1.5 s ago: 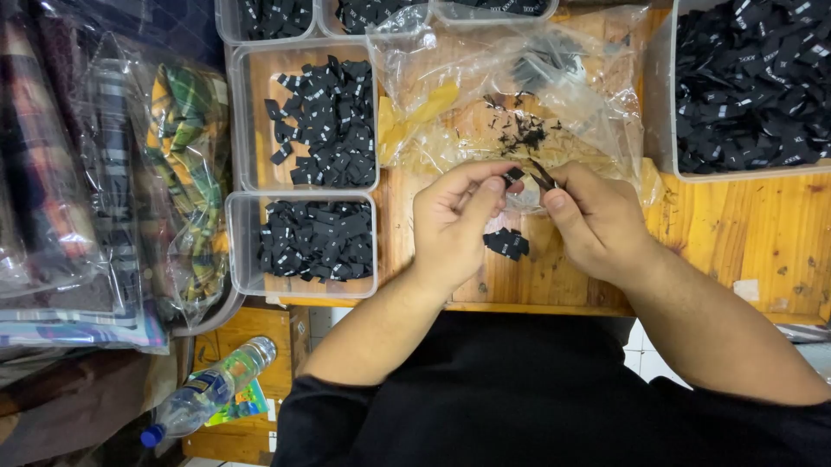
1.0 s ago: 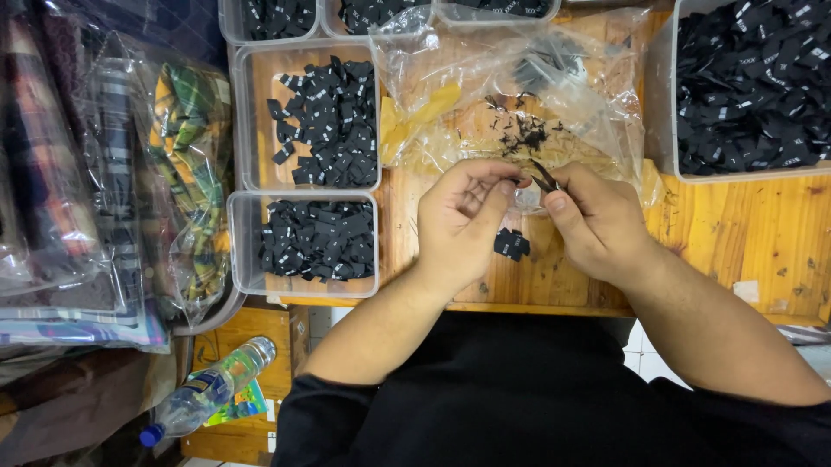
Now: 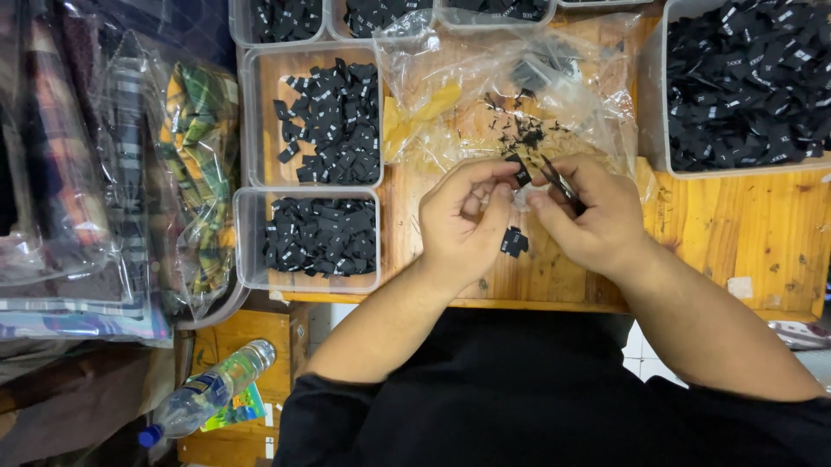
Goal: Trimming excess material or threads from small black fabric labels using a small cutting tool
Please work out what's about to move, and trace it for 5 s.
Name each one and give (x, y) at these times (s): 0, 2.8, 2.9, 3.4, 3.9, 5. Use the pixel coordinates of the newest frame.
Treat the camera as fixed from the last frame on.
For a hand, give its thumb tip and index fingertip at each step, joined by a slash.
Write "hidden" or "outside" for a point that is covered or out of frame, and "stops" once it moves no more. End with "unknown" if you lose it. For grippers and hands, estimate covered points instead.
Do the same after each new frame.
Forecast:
small black thread snips: (565, 189) hidden hidden (566, 236) stops
small black fabric label: hidden hidden hidden (483, 236) (482, 236) (518, 237)
left hand: (502, 184)/(515, 165) (504, 217)/(514, 209) (492, 223)/(504, 217) (472, 244)/(473, 229) (471, 235)/(476, 228) (512, 237)/(510, 221)

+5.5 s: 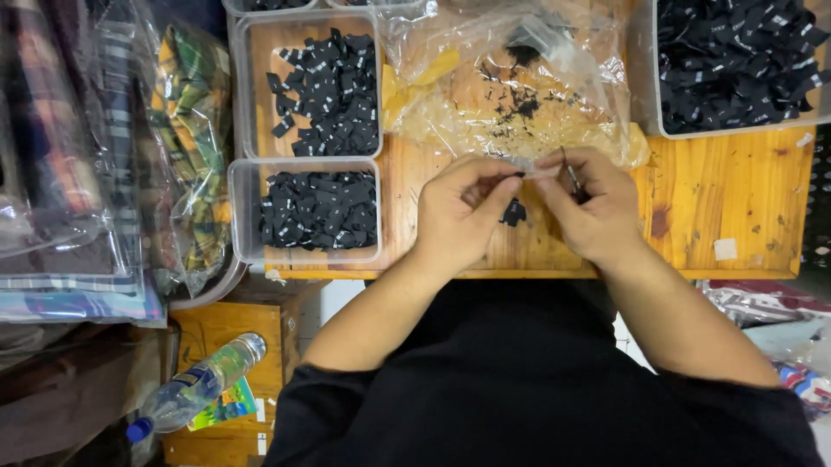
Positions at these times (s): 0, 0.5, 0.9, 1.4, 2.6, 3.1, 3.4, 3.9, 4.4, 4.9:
small black thread snips: (575, 182) (532, 148) (533, 168) (532, 168) (533, 165) (535, 169) (535, 168) (533, 168) (534, 168) (539, 163)
small black fabric label: (519, 175) (504, 144) (511, 146) stops
left hand: (516, 178)/(517, 164) (495, 144)/(497, 135) (503, 146)/(508, 142) (503, 151)/(507, 146) (507, 149)/(510, 143) (510, 148)/(511, 146) (510, 149)/(511, 146) (511, 149)/(511, 146) (511, 152)/(513, 150) (509, 149)/(513, 140)
right hand: (543, 176)/(542, 163) (541, 151)/(527, 163) (536, 170)/(529, 174) (534, 168)/(529, 173) (533, 162)/(529, 173) (536, 168)/(533, 177) (537, 168)/(533, 172) (537, 166)/(533, 175) (535, 166)/(532, 172) (540, 161)/(535, 167)

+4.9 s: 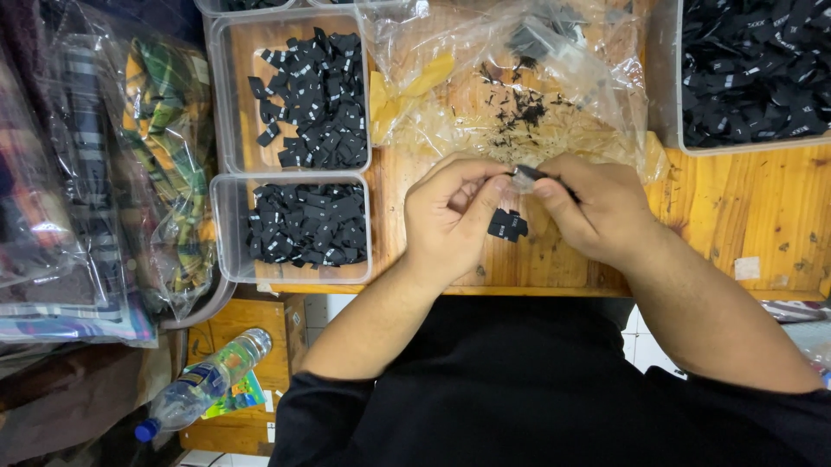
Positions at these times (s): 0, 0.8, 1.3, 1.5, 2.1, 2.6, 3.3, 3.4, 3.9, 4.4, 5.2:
small black thread snips: (541, 179) (559, 182) (571, 183) (572, 181) (529, 178) (525, 183) (524, 185) (524, 184) (528, 183) (571, 180) (629, 29)
small black fabric label: (509, 174) (504, 172) (522, 184) (522, 182) (496, 169) (504, 175) (505, 176) (504, 176) (508, 177) (528, 192) hidden
left hand: (505, 174)/(509, 165) (492, 171)/(489, 159) (509, 185)/(509, 167) (520, 194)/(520, 168) (491, 172)/(493, 162) (499, 180)/(498, 169) (499, 182)/(498, 169) (500, 182)/(499, 170) (502, 179)/(500, 167) (521, 197)/(517, 178) (498, 238)/(509, 217)
right hand: (542, 179)/(537, 182) (527, 190)/(528, 173) (536, 184)/(535, 176) (537, 181)/(537, 175) (538, 179)/(523, 189) (530, 190)/(525, 196) (528, 189)/(524, 198) (530, 191)/(522, 199) (535, 181)/(526, 196) (539, 183)/(537, 181) (592, 26)/(596, 31)

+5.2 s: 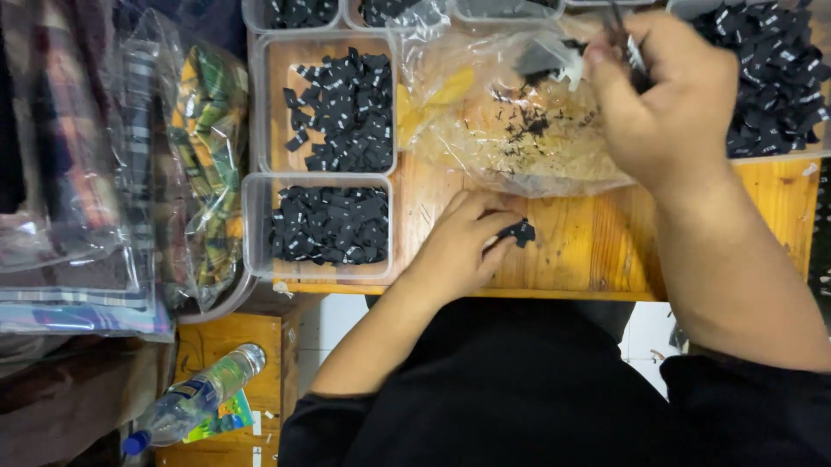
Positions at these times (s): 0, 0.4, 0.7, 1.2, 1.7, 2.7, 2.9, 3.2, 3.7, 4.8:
small black thread snips: (631, 54) (603, 12) outside (610, 24) (568, 172) (539, 181) stops
small black fabric label: hidden hidden hidden (509, 219) (503, 200) (528, 172) stops
left hand: (513, 237)/(523, 217) (505, 228)/(520, 226) (504, 229)/(515, 223) (504, 223)/(505, 212) (497, 207)/(502, 193) (521, 170)/(525, 160) stops

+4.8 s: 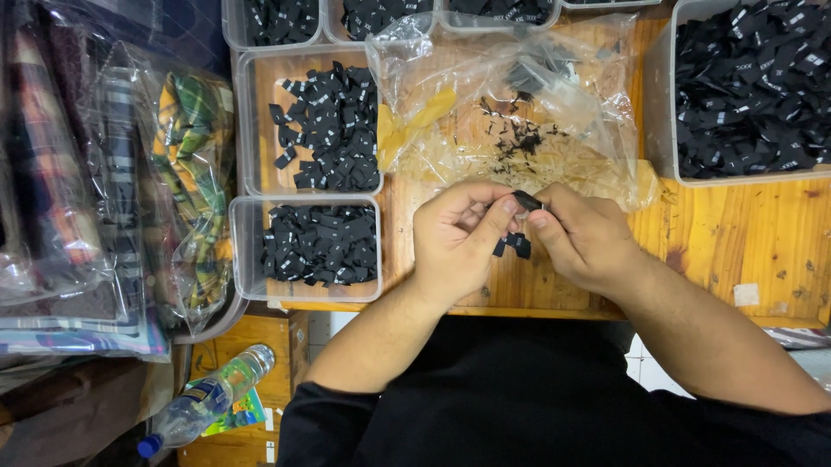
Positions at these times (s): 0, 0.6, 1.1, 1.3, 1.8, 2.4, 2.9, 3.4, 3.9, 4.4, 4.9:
small black thread snips: (531, 202) (533, 204) (534, 204) (533, 203) (530, 200) (562, 187) (568, 191) (575, 193) stops
small black fabric label: (517, 197) (518, 200) (517, 201) (517, 201) (516, 197) (512, 189) (529, 211) (526, 188) (513, 191) (527, 199) (524, 198)
left hand: (510, 199)/(514, 192) (514, 202)/(519, 196) (512, 202)/(516, 198) (512, 201)/(517, 201) (512, 201)/(519, 200) (508, 193)/(514, 175) (517, 197)/(527, 201) (502, 192)/(508, 167) (513, 197)/(513, 184) (522, 202)/(525, 198) (520, 198)/(520, 184)
right hand: (539, 210)/(535, 218) (536, 213)/(534, 216) (535, 211)/(533, 217) (535, 212)/(532, 218) (534, 208)/(534, 215) (552, 194)/(539, 195) (543, 206)/(533, 202) (534, 199)/(535, 191) (540, 199)/(539, 187) stops

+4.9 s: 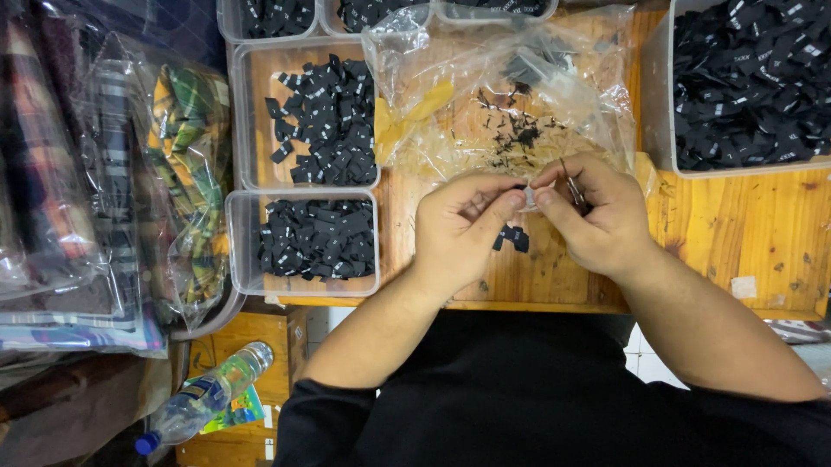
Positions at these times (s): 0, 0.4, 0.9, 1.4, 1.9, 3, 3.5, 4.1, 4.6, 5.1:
small black thread snips: (574, 189) (537, 189) (533, 199) (533, 200) (556, 178) outside hidden hidden (516, 248) (511, 234)
left hand: (518, 190)/(518, 176) (510, 191)/(515, 184) (511, 195)/(515, 191) (510, 193)/(514, 191) (500, 187)/(518, 178) (545, 220)/(533, 199) (536, 191)/(536, 179) (513, 166)/(517, 152) (422, 179)/(417, 151) (385, 196)/(378, 166)
right hand: (542, 187)/(538, 180) (545, 194)/(531, 201) (538, 206)/(532, 209) (538, 206)/(536, 215) (552, 185)/(540, 188) (775, 86)/(775, 116) unknown

